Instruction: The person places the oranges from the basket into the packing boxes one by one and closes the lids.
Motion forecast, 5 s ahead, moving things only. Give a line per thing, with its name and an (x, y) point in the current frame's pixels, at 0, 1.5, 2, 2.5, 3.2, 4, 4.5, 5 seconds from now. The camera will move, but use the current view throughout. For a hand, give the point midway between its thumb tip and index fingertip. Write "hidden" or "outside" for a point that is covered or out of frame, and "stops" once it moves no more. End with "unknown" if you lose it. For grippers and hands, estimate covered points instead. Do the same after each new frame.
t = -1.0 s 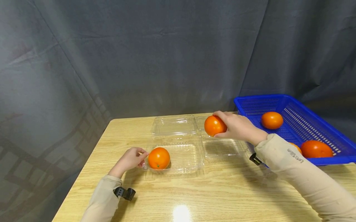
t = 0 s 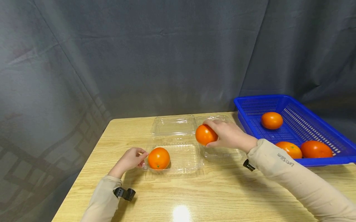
orange: (206, 135) (193, 144) (191, 147) (189, 150) (188, 153) (188, 156) (188, 156) (185, 156)
right hand: (207, 137) (195, 146) (192, 149) (190, 152) (189, 156) stops

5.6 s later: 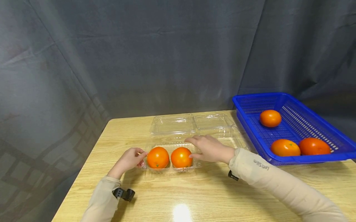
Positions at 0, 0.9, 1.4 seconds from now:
right hand: (189, 150) (206, 131) unknown

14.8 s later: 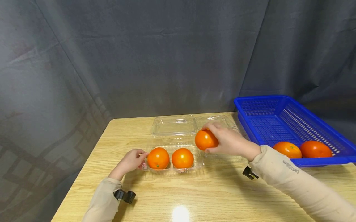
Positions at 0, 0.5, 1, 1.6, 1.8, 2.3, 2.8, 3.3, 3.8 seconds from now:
orange: (206, 140) (201, 146) (198, 150) (195, 152) (195, 151) (195, 149) (194, 150) (193, 140) (188, 139)
right hand: (207, 142) (202, 148) (199, 152) (195, 155) (195, 154) (196, 152) (194, 151) (193, 141) (191, 137)

